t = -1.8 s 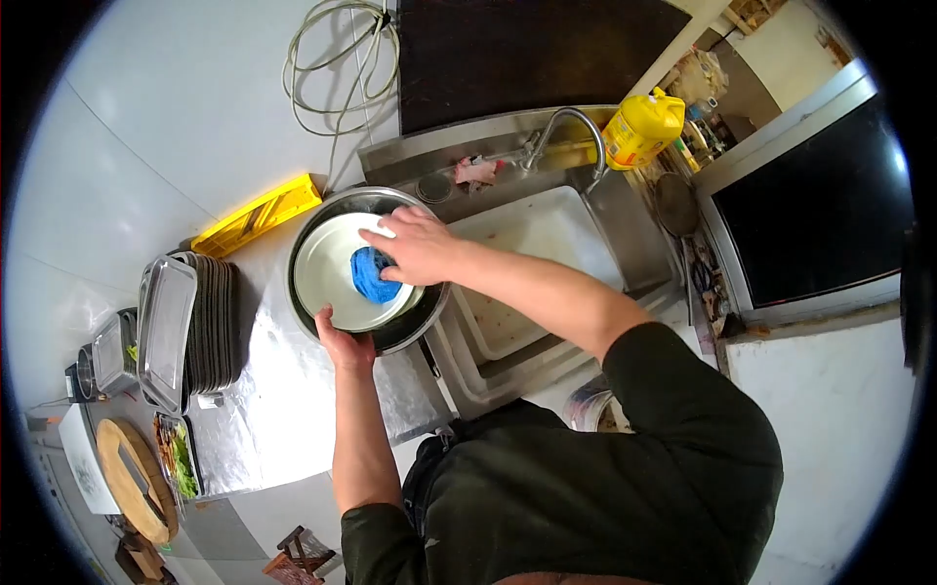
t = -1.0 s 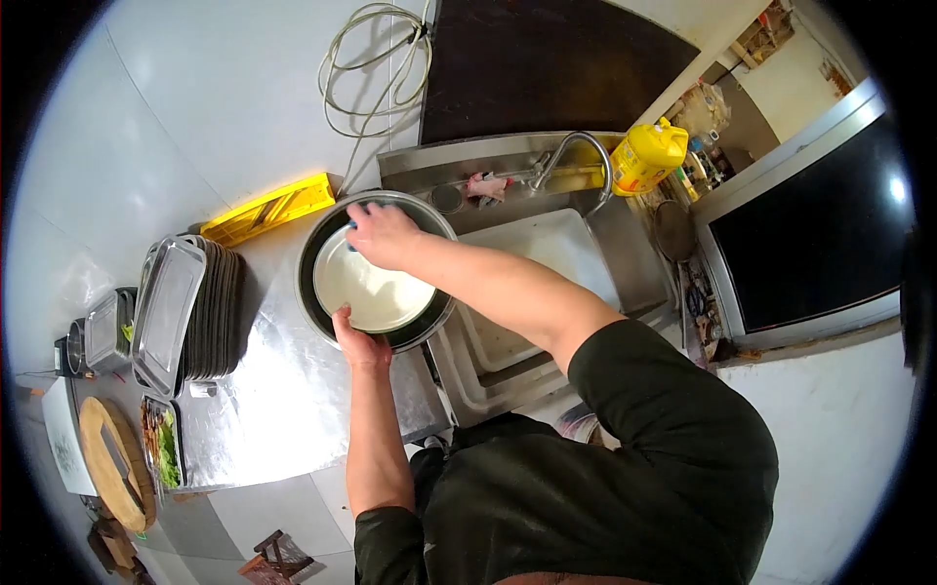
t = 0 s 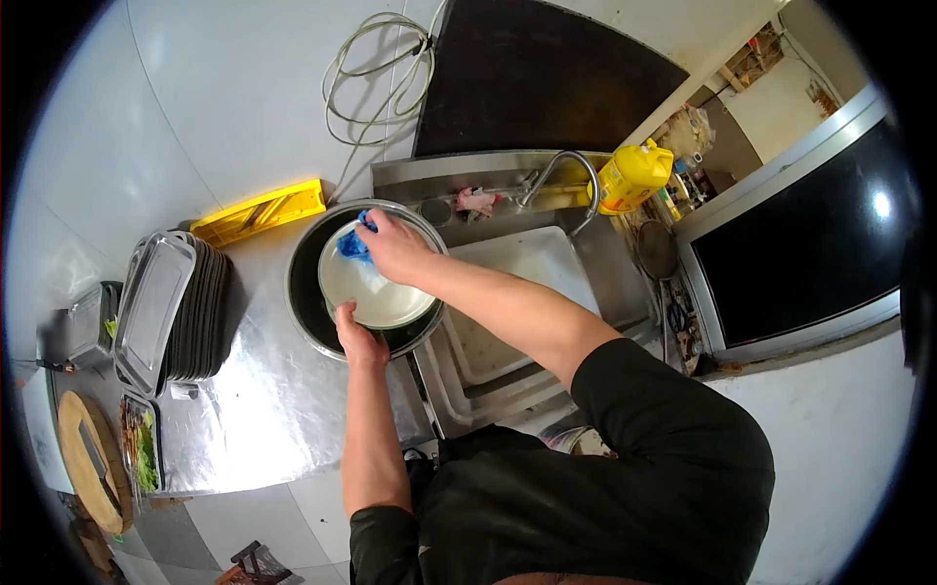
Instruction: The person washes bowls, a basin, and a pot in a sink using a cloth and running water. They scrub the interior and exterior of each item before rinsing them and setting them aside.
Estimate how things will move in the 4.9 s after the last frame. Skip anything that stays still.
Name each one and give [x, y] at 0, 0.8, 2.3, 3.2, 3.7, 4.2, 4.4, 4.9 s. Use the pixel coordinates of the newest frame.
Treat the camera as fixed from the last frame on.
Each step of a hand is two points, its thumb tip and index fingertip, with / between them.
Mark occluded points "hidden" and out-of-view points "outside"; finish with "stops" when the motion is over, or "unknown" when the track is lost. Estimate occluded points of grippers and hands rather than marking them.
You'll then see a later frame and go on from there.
green bowl with white interior: [376, 273] [360, 273] [384, 260] [367, 267] [360, 272] [351, 271] [347, 267] [343, 280]
blue dishcloth: [356, 241] [386, 267] [331, 279] [358, 293] [384, 230] [383, 204] [366, 214] [346, 231]
left hand: [351, 301]/[358, 291] [331, 301]/[335, 288] [326, 282]/[346, 260] [316, 264]/[331, 262] [300, 269]/[322, 261] [290, 268]/[311, 273] [296, 255]/[313, 267] [304, 247]/[298, 265]
right hand: [374, 249]/[364, 233] [394, 259]/[396, 253] [341, 279]/[330, 264] [371, 318]/[362, 293] [378, 260]/[374, 248] [378, 207]/[385, 204] [368, 238]/[379, 238] [351, 246]/[352, 230]

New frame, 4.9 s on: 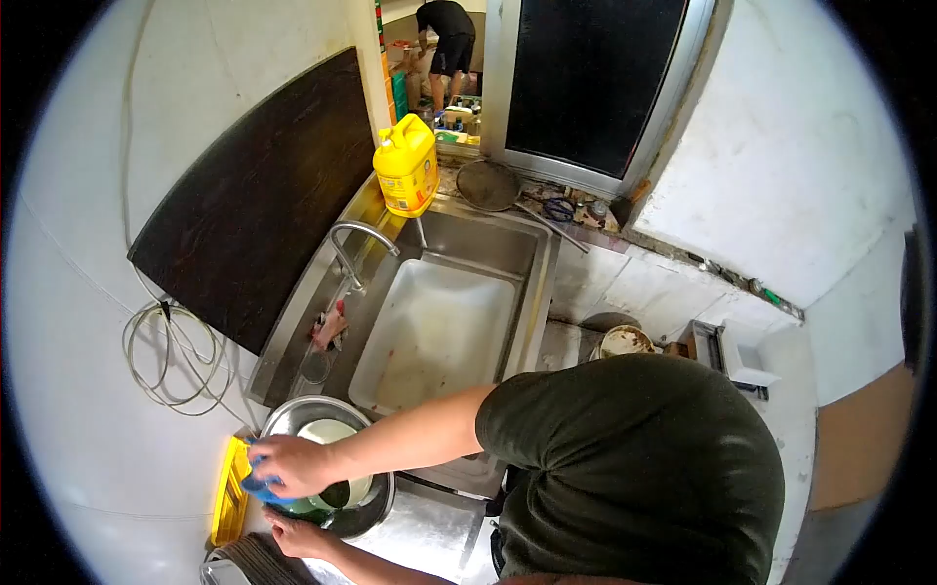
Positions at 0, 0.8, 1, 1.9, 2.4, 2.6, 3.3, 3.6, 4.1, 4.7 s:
green bowl with white interior: [305, 497] [300, 475] [302, 479] [302, 478] [312, 483] [306, 488] [305, 490] [289, 494] stops
blue dishcloth: [263, 484] [308, 432] [293, 428] [317, 476] [299, 459] [303, 470] [313, 471] [303, 451] [306, 453] [260, 450]
left hand: [262, 510]/[276, 516] [290, 520]/[286, 497] [276, 518]/[277, 494] [287, 518]/[288, 495] [286, 511]/[290, 495] [278, 515]/[288, 501] [274, 510]/[284, 498] [264, 521]/[270, 506] [261, 523]/[265, 504] [264, 513]/[272, 496]
right hand: [276, 489]/[265, 479] [305, 423]/[304, 419] [292, 422]/[286, 418] [339, 479]/[323, 472] [290, 454]/[290, 448] [296, 470]/[292, 467] [289, 463]/[288, 462] [287, 430]/[285, 428] [300, 457]/[304, 447] [266, 461]/[257, 439]

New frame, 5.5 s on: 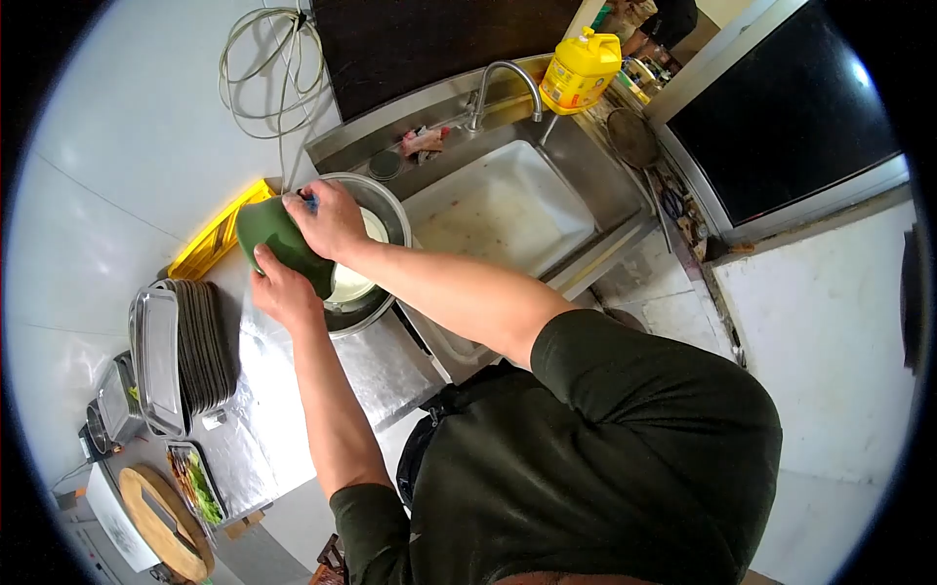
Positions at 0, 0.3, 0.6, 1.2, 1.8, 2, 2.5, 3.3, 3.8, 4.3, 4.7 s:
green bowl with white interior: [284, 244] [284, 242] [281, 244] [276, 251] [271, 254] [274, 254] [286, 261] [299, 252] [298, 263] [304, 255] [377, 210]
blue dishcloth: [307, 200] [308, 205] [308, 211] [308, 221] [350, 217] [361, 213] [348, 265] [386, 243] [415, 322] [370, 346] [384, 364]
left hand: [258, 247]/[273, 248] [256, 242]/[272, 240] [254, 243]/[269, 243] [244, 254]/[259, 253] [225, 263]/[244, 256] [227, 266]/[243, 254] [234, 270]/[251, 259] [244, 267]/[260, 248] [244, 276]/[259, 259] [251, 269]/[266, 255] [344, 208]/[348, 203]
right hand: [293, 198]/[308, 201] [297, 187]/[306, 199] [294, 187]/[303, 205] [292, 180]/[306, 194] [358, 183]/[354, 192] [374, 183]/[371, 192] [376, 239]/[369, 247] [401, 205]/[388, 217] [428, 295]/[420, 299] [376, 366]/[369, 346] [456, 275]/[455, 276]

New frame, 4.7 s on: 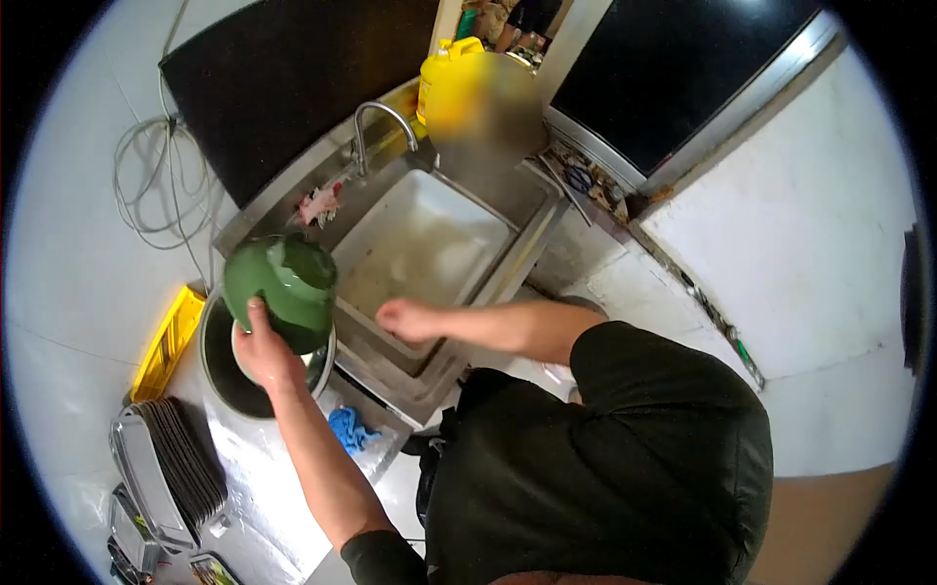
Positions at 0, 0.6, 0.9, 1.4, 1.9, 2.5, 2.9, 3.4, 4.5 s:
green bowl with white interior: [280, 291] [411, 198] [407, 187] [405, 182] [415, 184] [417, 204] [422, 196] [395, 197] [399, 201]
left hand: [249, 299]/[254, 292] [413, 200]/[407, 214] [420, 189]/[417, 204] [417, 185]/[413, 199] [398, 175]/[396, 187] [380, 183]/[386, 189] [401, 172]/[381, 170] [347, 201]/[353, 213] [352, 215]/[361, 225]
right hand: [380, 323]/[381, 325] [354, 145]/[361, 148] [353, 145]/[352, 142] [361, 146]/[363, 151] [389, 162]/[392, 171] [413, 164]/[418, 181] [398, 171]/[405, 185] [394, 162]/[389, 169] [393, 162]/[393, 175]

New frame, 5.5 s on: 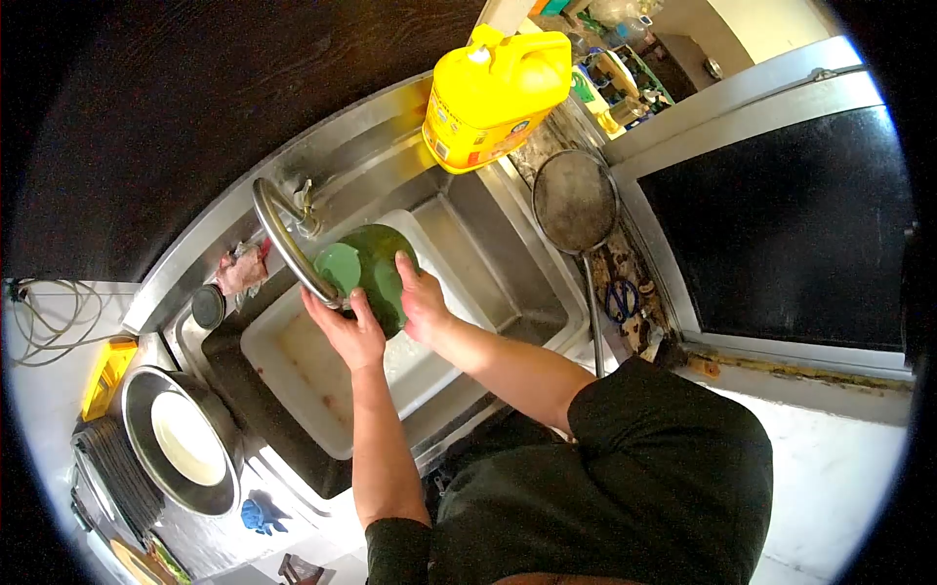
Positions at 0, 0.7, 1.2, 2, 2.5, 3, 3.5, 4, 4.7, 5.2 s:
green bowl with white interior: [365, 278] [357, 268] [338, 293] [357, 285] [329, 304] [327, 308] [329, 281] [325, 293] [331, 335] [323, 330]
left hand: [351, 292]/[309, 286] [354, 309]/[333, 298] [301, 309]/[291, 304] [289, 292]/[313, 281] [286, 331]/[299, 335] [385, 338]/[374, 324] [340, 335]/[338, 314] [354, 355]/[351, 341] [379, 373]/[372, 364] [260, 312]/[274, 320]
right hand: [403, 254]/[384, 262] [385, 241]/[379, 256] [349, 275]/[350, 284] [395, 236]/[392, 261] [326, 245]/[314, 262] [363, 280]/[341, 272] [362, 278]/[348, 243] [361, 271]/[349, 275] [353, 299]/[340, 305] [329, 293]/[334, 305]

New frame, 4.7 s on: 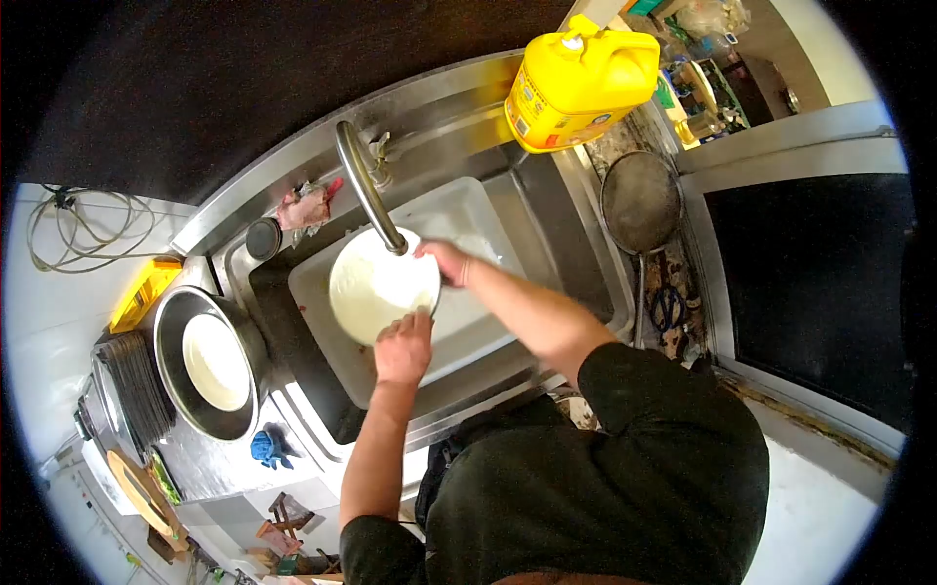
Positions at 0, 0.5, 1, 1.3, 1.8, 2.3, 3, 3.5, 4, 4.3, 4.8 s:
green bowl with white interior: [384, 285] [377, 279] [380, 252] [400, 250] [381, 261] [384, 264] [411, 274] [346, 252] [339, 310] [349, 311] [283, 319]
metal faucet handle: [379, 146] [379, 146] [379, 146] [379, 146] [379, 146] [379, 146] hidden hidden [353, 173] [364, 166] [308, 214]
left hand: [424, 330]/[419, 320] [317, 251]/[329, 261] [424, 283]/[400, 252] [340, 253]/[364, 254] [430, 284]/[425, 262] [370, 299]/[360, 284] [399, 282]/[408, 286] [337, 299]/[325, 264] [332, 343]/[328, 312] [352, 343]/[351, 311] [254, 361]/[257, 346]
right hand: [411, 254]/[397, 258] [391, 243]/[392, 256] [444, 216]/[416, 219] [439, 223]/[412, 226] [416, 242]/[410, 239] [423, 276]/[415, 267] [407, 254]/[391, 224] [414, 204]/[402, 165] [368, 139]/[358, 138] [385, 146]/[381, 133] [446, 307]/[450, 282]

